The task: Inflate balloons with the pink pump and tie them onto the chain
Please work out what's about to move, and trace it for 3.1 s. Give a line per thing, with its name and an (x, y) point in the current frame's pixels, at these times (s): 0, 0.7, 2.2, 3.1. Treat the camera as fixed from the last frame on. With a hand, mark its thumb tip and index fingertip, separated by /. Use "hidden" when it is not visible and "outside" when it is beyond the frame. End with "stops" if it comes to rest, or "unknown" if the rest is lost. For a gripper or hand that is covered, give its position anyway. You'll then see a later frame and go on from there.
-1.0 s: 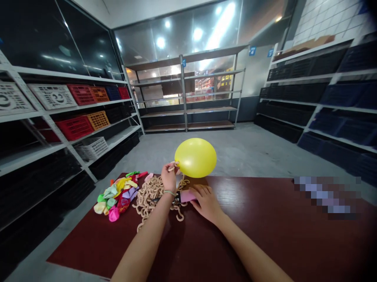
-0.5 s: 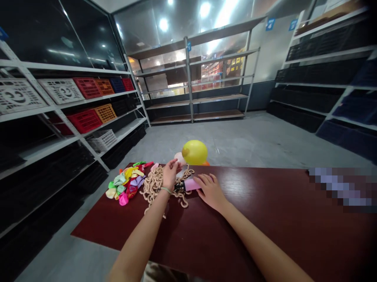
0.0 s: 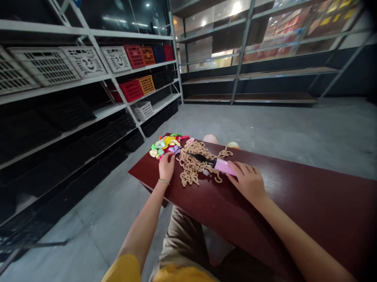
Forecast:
pink balloon: (166, 159) (167, 158) (185, 138) (192, 141)
pink hand pump with black nozzle: (223, 165) (212, 171) (224, 165) (225, 164)
left hand: (174, 156)/(174, 154) (169, 157)/(169, 159) (191, 141)/(185, 134) (196, 141)/(184, 135)
right hand: (231, 173)/(229, 163) (218, 179)/(218, 167) (229, 172)/(231, 162) (230, 172)/(232, 161)

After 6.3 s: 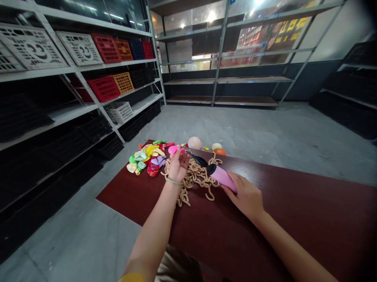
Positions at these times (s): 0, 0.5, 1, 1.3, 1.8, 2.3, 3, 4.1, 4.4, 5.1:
pink balloon: (174, 150) (172, 150) (178, 151) (183, 151) (185, 152) (177, 152) (180, 151) (185, 154) (177, 156) (183, 109)
left hand: (179, 149)/(180, 146) (184, 148)/(183, 148) (192, 151)/(188, 150) (191, 151)/(192, 149) (189, 150)/(194, 150) (186, 150)/(186, 146) (191, 151)/(189, 147) (193, 152)/(195, 154) (187, 150)/(192, 156) (203, 117)/(201, 127)
right hand: (225, 184)/(228, 171) (224, 184)/(227, 172) (224, 184)/(227, 171) (224, 184)/(228, 171) (224, 183)/(227, 171) (224, 184)/(226, 172) (224, 185)/(226, 172) (223, 184)/(226, 172) (217, 187)/(221, 172) (222, 182)/(228, 171)

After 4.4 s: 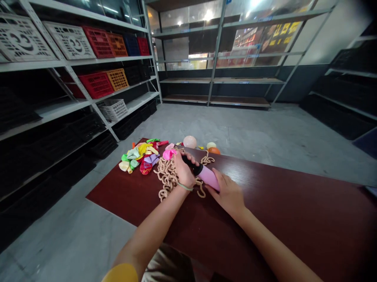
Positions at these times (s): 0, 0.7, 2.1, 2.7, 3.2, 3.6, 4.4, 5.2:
pink balloon: (169, 154) (175, 107) (152, 107) (150, 99) (192, 111) (156, 98) (173, 138) (166, 133)
pink hand pump with black nozzle: (206, 175) (214, 171) (210, 173) (209, 173) (214, 170) (211, 169) (213, 171) (221, 170)
left hand: (179, 148)/(184, 154) (195, 115)/(193, 126) (173, 117)/(172, 125) (172, 113)/(171, 122) (205, 127)/(203, 137) (179, 111)/(179, 120) (191, 146)/(191, 153) (194, 150)/(197, 157)
right hand: (208, 184)/(213, 170) (214, 180)/(219, 169) (212, 182)/(215, 170) (211, 182)/(213, 171) (214, 180)/(219, 169) (212, 180)/(216, 169) (219, 179)/(220, 168) (228, 176)/(228, 166)

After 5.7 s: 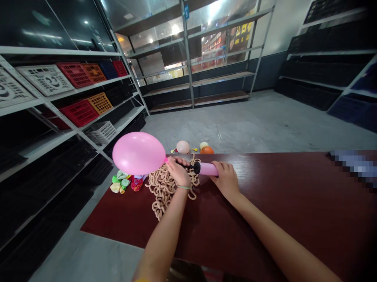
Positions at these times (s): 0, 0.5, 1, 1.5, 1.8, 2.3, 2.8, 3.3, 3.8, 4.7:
pink balloon: (139, 154) (111, 145) (128, 145) (147, 156) (124, 141) (142, 153) (133, 156) (122, 160) (129, 152) (167, 141)
pink hand pump with black nozzle: (206, 168) (200, 168) (200, 168) (203, 167) (197, 168) (201, 167) (202, 165) (201, 168) (203, 169) (199, 173)
left hand: (172, 156)/(174, 161) (151, 145)/(153, 150) (161, 144)/(164, 149) (175, 150)/(179, 155) (155, 144)/(156, 148) (172, 150)/(176, 155) unknown
right hand: (212, 173)/(212, 163) (206, 174)/(207, 164) (205, 175)/(206, 164) (207, 173)/(210, 163) (203, 176)/(204, 165) (206, 174)/(208, 164) (208, 173)/(210, 162) (207, 175)/(208, 163) (214, 175)/(210, 164) (207, 179)/(206, 164)

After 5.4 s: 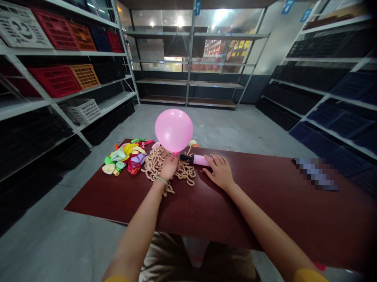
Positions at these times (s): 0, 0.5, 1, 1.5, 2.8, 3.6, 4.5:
pink balloon: (174, 130) (189, 131) (190, 128) (198, 122) (159, 142) (175, 145) (202, 154)
short beige cord: hidden hidden hidden hidden hidden (187, 154) (170, 132)
left hand: (180, 153)/(179, 161) (186, 157)/(184, 170) (185, 155)/(184, 167) (181, 151)/(180, 160) (153, 172)/(154, 173) (166, 162)/(167, 164) (183, 163)/(185, 165)
right hand: (205, 169)/(205, 156) (192, 157)/(174, 155) (190, 152)/(176, 153) (194, 148)/(177, 152) (171, 184)/(170, 187) (192, 151)/(187, 153) (175, 118)/(174, 120)

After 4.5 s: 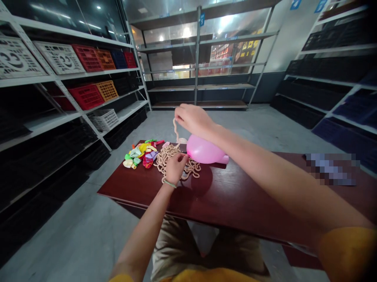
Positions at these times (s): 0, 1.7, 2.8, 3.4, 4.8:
pink balloon: (204, 148) (190, 126) (196, 121) (201, 133) (203, 137)
short beige cord: (176, 128) (186, 148) (194, 129) (202, 129) (198, 132)
left hand: (188, 155)/(189, 158) (179, 143)/(180, 147) (187, 129)/(186, 131) (198, 134)/(198, 136) (196, 132)/(196, 141)
right hand: (179, 117)/(178, 119) (195, 143)/(194, 144) unknown

